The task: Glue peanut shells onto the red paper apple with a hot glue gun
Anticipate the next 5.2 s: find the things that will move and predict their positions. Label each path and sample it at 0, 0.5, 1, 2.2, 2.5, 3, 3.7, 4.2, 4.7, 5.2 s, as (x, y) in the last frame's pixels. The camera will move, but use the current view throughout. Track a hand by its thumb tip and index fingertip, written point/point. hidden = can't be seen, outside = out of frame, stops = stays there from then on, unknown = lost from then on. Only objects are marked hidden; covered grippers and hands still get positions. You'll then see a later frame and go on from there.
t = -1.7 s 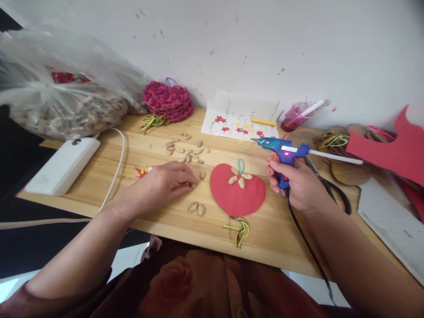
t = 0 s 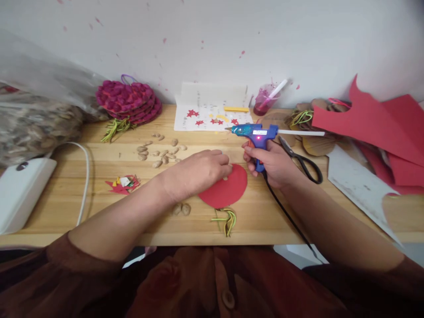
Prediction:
blue hot glue gun: (258, 135) (268, 130) (282, 138) (275, 143) (275, 142) (275, 141) (276, 140) (278, 140) (271, 150) (270, 151)
peanut shell: (225, 178) (233, 160) (214, 127) (216, 133) (217, 133) (216, 132) (217, 132) (215, 131) (211, 125) (212, 124)
left hand: (226, 175)/(224, 179) (228, 157)/(229, 160) (217, 131)/(213, 135) (216, 134)/(215, 133) (216, 134)/(215, 134) (216, 133)/(215, 134) (216, 134)/(215, 136) (214, 131)/(213, 134) (211, 127)/(209, 131) (212, 126)/(209, 131)
right hand: (243, 148)/(248, 146) (250, 140)/(254, 144) (269, 145)/(254, 158) (256, 150)/(252, 164) (257, 149)/(254, 161) (257, 150)/(252, 162) (258, 148)/(254, 159) (258, 147)/(255, 158) (252, 158)/(251, 170) (250, 159)/(252, 172)

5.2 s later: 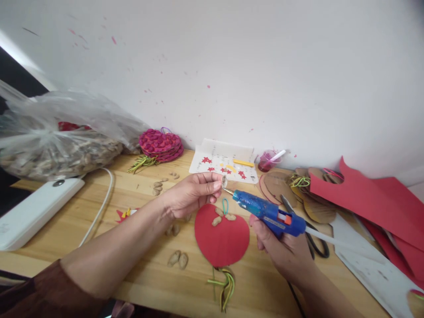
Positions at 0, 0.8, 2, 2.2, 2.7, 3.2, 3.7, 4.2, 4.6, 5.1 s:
blue hot glue gun: (271, 215) (272, 214) (263, 199) (264, 198) (268, 197) (264, 198) (263, 199) stops
red paper apple with tassel: (222, 236) (222, 236) (222, 236) (225, 244) stops
peanut shell: (225, 181) (224, 180) (227, 214) (229, 220) (231, 230) stops
left hand: (225, 185)/(221, 186) (225, 185)/(221, 186) (225, 213)/(225, 216) (225, 217)/(227, 220) (232, 226)/(231, 230) (232, 229)/(230, 231) (232, 229)/(230, 232) (232, 227)/(229, 230) stops
right hand: (253, 219)/(255, 232) (255, 217)/(254, 228) (251, 202)/(249, 208) (254, 199)/(250, 207) (256, 199)/(251, 206) (252, 199)/(249, 207) (250, 200)/(247, 208) stops

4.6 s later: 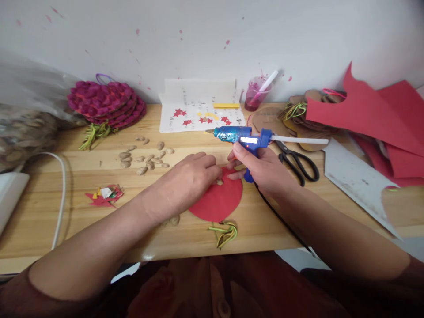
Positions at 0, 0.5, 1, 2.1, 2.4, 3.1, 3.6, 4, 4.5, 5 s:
blue hot glue gun: (247, 138) (247, 138) (247, 138) (246, 138) (246, 139) (244, 140) (245, 140) (245, 141) (247, 140) (263, 133)
left hand: (217, 178)/(217, 181) (216, 178)/(219, 180) (219, 176)/(220, 178) (217, 174)/(219, 182) (217, 174)/(218, 181) (218, 175)/(218, 181) (198, 175)/(199, 178) (202, 181)/(204, 180) (200, 177)/(199, 179) (200, 176)/(202, 178)
right hand: (231, 143)/(231, 155) (231, 142)/(231, 155) (231, 143)/(230, 155) (230, 144)/(231, 155) (229, 144)/(230, 156) (228, 145)/(230, 158) (229, 147)/(230, 159) (229, 147)/(231, 159) (230, 147)/(232, 156) (243, 140)/(239, 151)

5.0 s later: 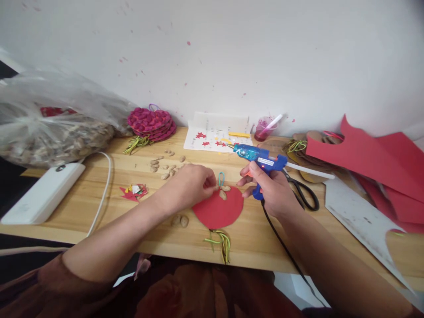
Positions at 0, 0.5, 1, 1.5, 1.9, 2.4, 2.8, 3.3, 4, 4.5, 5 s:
blue hot glue gun: (264, 160) (260, 159) (264, 159) (256, 164) (255, 169) (266, 167) (263, 171) stops
peanut shell: hidden hidden (208, 167) (220, 172) (219, 173) (208, 158) stops
left hand: (211, 188)/(212, 190) (211, 191)/(211, 195) (211, 171)/(210, 171) (219, 173)/(217, 174) (218, 176)/(216, 176) (210, 158)/(204, 169) (211, 160)/(206, 169) (212, 160)/(207, 169) (210, 161)/(208, 170) (208, 159)/(205, 169) (209, 158)/(205, 170)
right hand: (248, 163)/(245, 171) (246, 162)/(243, 171) (252, 165)/(245, 174) (254, 165)/(241, 182) (250, 174)/(236, 184) (253, 174)/(245, 185) (247, 180)/(241, 190) stops

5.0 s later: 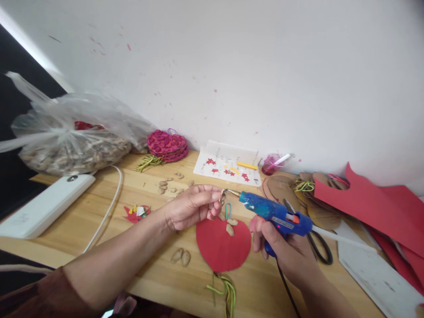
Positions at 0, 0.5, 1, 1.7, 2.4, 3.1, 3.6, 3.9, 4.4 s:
blue hot glue gun: (278, 216) (277, 219) (272, 224) (272, 223) (273, 223) (269, 209) (259, 206) (256, 207) (255, 207)
peanut shell: (223, 195) (222, 191) (222, 190) (220, 190) (220, 190) (225, 202) (224, 227) stops
left hand: (226, 195)/(218, 204) (222, 191)/(208, 200) (223, 191)/(208, 200) (221, 190)/(207, 199) (221, 190)/(209, 199) (226, 209)/(220, 205) (220, 227)/(218, 228) stops
right hand: (260, 222)/(255, 232) (259, 225)/(253, 234) (254, 230)/(251, 243) (254, 230)/(254, 246) (253, 234)/(253, 246) (252, 213)/(249, 221) (247, 209)/(242, 217) stops

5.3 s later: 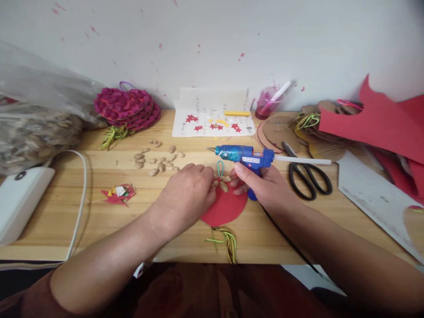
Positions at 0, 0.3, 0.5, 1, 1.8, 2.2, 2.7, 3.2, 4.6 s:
left hand: (211, 184)/(208, 187) (212, 179)/(210, 182) (209, 178)/(211, 180) (207, 180)/(214, 184) (209, 180)/(214, 188) (208, 178)/(214, 180) (210, 183)/(217, 188) stops

